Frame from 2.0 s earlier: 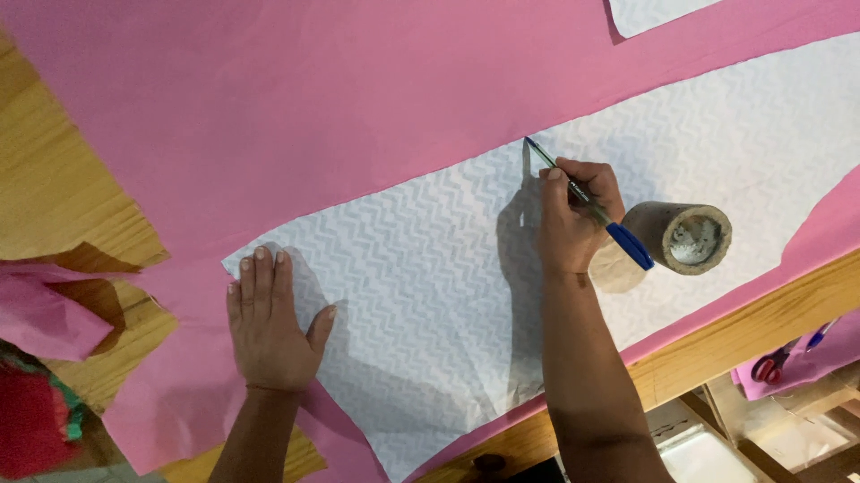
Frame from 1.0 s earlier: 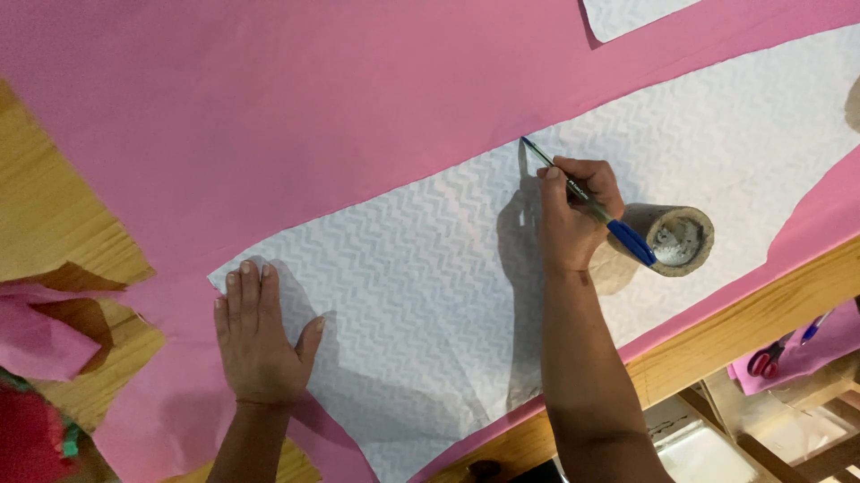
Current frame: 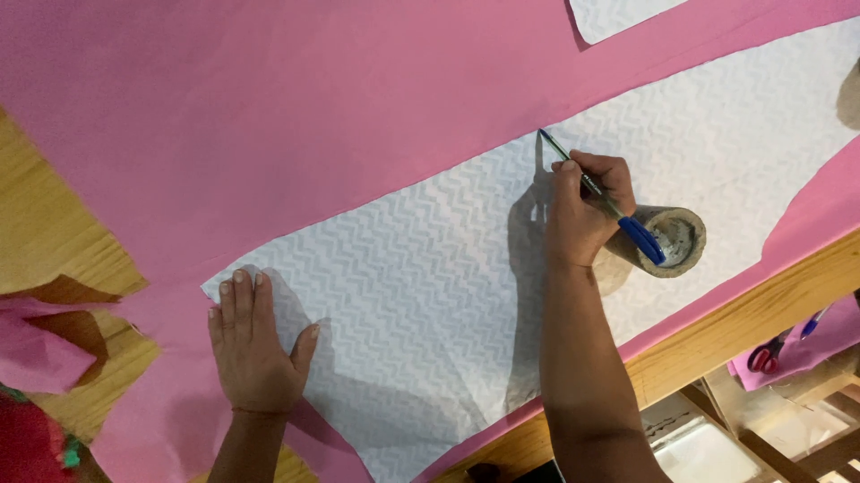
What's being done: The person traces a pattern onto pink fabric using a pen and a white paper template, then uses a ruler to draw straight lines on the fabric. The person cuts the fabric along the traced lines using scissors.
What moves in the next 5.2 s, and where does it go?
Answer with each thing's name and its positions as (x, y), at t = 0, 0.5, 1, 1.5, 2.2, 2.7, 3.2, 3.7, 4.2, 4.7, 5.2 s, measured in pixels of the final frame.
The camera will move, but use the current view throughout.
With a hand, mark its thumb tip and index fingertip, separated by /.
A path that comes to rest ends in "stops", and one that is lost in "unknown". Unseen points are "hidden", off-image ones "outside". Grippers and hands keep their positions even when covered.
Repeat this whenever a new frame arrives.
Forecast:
ballpoint pen with blue cap: (601, 196) (609, 194) (613, 193) (614, 190) (614, 186) (615, 186) (611, 190) (429, 267) (328, 289) (332, 291) (322, 293)
right hand: (577, 165)/(574, 159) (583, 162)/(582, 155) (588, 159)/(590, 153) (596, 157)/(595, 152) (601, 151)/(605, 146) (601, 152)/(602, 150) (596, 156)/(594, 153) (391, 244)/(392, 238) (294, 264)/(297, 261) (297, 265)/(304, 262) (286, 269)/(293, 266)

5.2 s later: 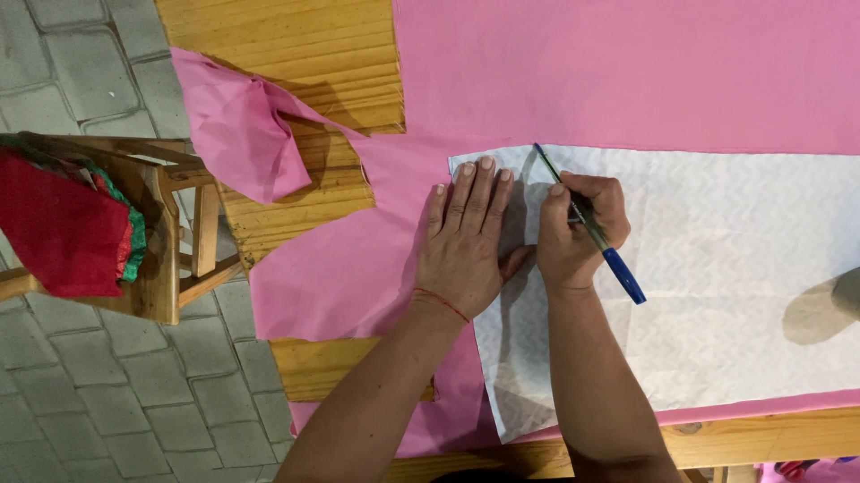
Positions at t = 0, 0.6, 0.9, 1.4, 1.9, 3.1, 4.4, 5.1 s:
ballpoint pen with blue cap: (589, 223) (597, 226) (603, 228) (584, 225) (543, 229) (529, 227) (562, 225) (580, 228)
left hand: (532, 246)/(508, 173) (532, 246)/(508, 174) (532, 247)/(508, 175) (493, 248)/(491, 181) (466, 242)/(468, 183) (456, 250)/(464, 186) (470, 240)/(467, 183) (472, 239)/(467, 183)
right hand: (563, 184)/(565, 184) (571, 186)/(573, 186) (580, 187)/(582, 187) (555, 186)/(559, 183) (510, 193)/(518, 189) (495, 194)/(501, 190) (534, 188)/(537, 185) (556, 189)/(558, 188)

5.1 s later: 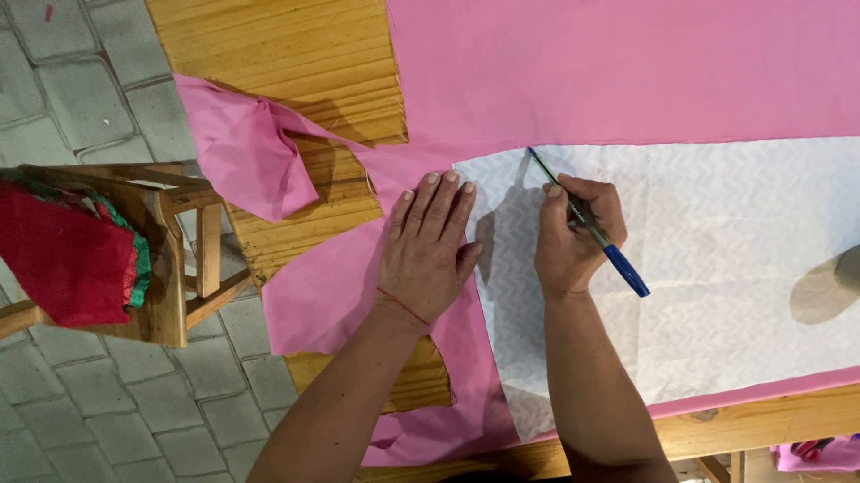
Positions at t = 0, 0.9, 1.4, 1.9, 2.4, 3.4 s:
ballpoint pen with blue cap: (587, 221) (598, 218) (550, 232) (554, 236) (569, 226) (715, 373)
left hand: (480, 240)/(472, 185) (483, 240)/(474, 185) (501, 266)/(471, 222) (633, 408)/(562, 356) (611, 468)/(541, 412) (592, 448)/(538, 407)
right hand: (561, 185)/(562, 184) (566, 188)/(568, 175) (527, 231)/(514, 191) (529, 238)/(511, 207) (544, 221)/(547, 217) (683, 368)/(679, 351)

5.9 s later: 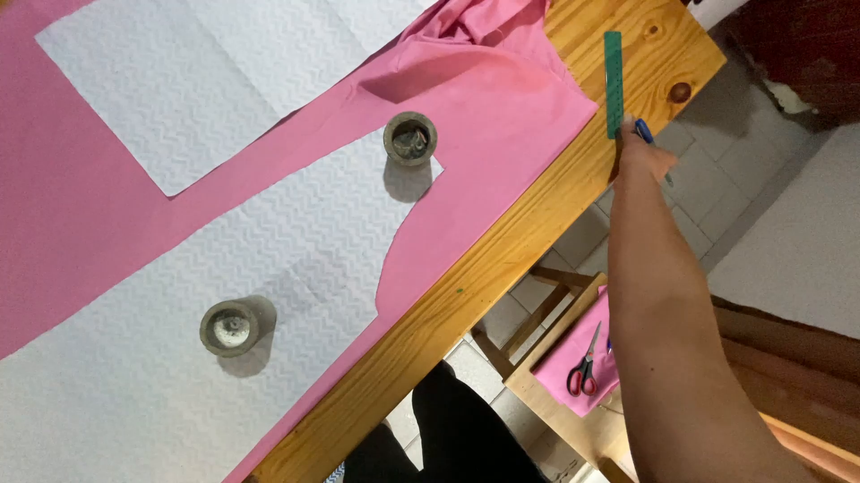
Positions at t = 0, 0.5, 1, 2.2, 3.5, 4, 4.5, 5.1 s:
ballpoint pen with blue cap: (653, 150) (668, 169) hidden outside stops
translucent blue ruler: (614, 85) (653, 120) (230, 247) outside outside stops
right hand: (622, 114)/(659, 154) (659, 156)/(667, 154) (305, 304)/(292, 259) outside outside stops

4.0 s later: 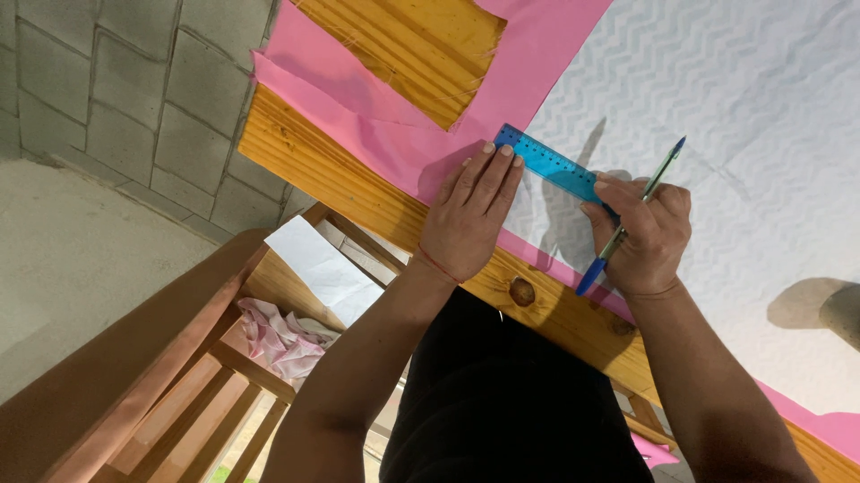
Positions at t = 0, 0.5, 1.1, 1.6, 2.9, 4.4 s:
ballpoint pen with blue cap: (632, 215) (630, 216) (631, 217) (631, 219) (631, 218) (596, 188)
left hand: (501, 192)/(523, 163) (500, 192)/(523, 161) (501, 193)/(526, 162) (501, 193)/(524, 163) (501, 193)/(528, 163) (489, 177)/(504, 138)
right hand: (584, 200)/(598, 185) (584, 200)/(596, 186) (583, 201)/(596, 187) (584, 202)/(597, 189) (583, 203)/(598, 190) (528, 139)/(529, 135)

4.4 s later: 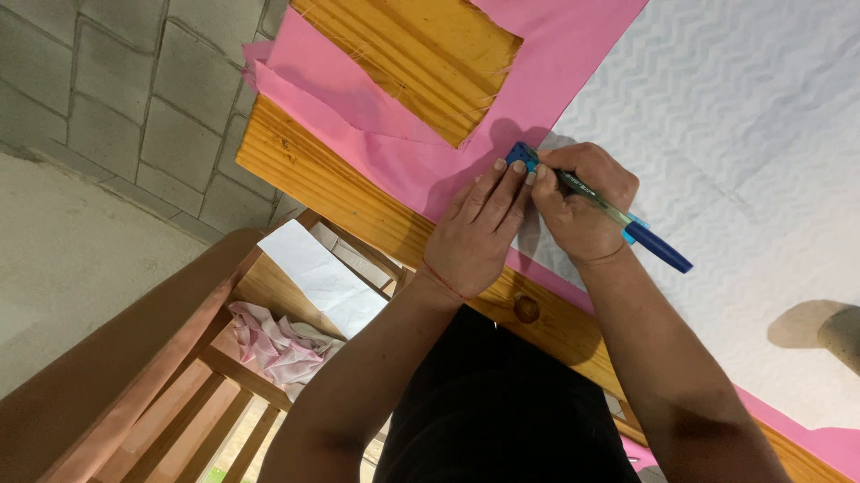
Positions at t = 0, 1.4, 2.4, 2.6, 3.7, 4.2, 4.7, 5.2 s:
ballpoint pen with blue cap: (611, 215) (607, 232) (624, 216) (645, 188) (639, 193) stops
translucent blue ruler: (571, 190) (566, 190) (585, 168) (604, 139) (596, 138) stops
left hand: (502, 200)/(520, 162) (515, 213)/(539, 183) (507, 212)/(548, 187) (506, 213)/(542, 187) (512, 212)/(539, 183) (563, 196)/(569, 177) (575, 171)/(582, 141) (588, 174)/(605, 137)
right hand: (543, 161)/(544, 158) (565, 208)/(584, 183) (596, 188)/(606, 166) (615, 160)/(629, 136) (607, 162)/(623, 143) stops

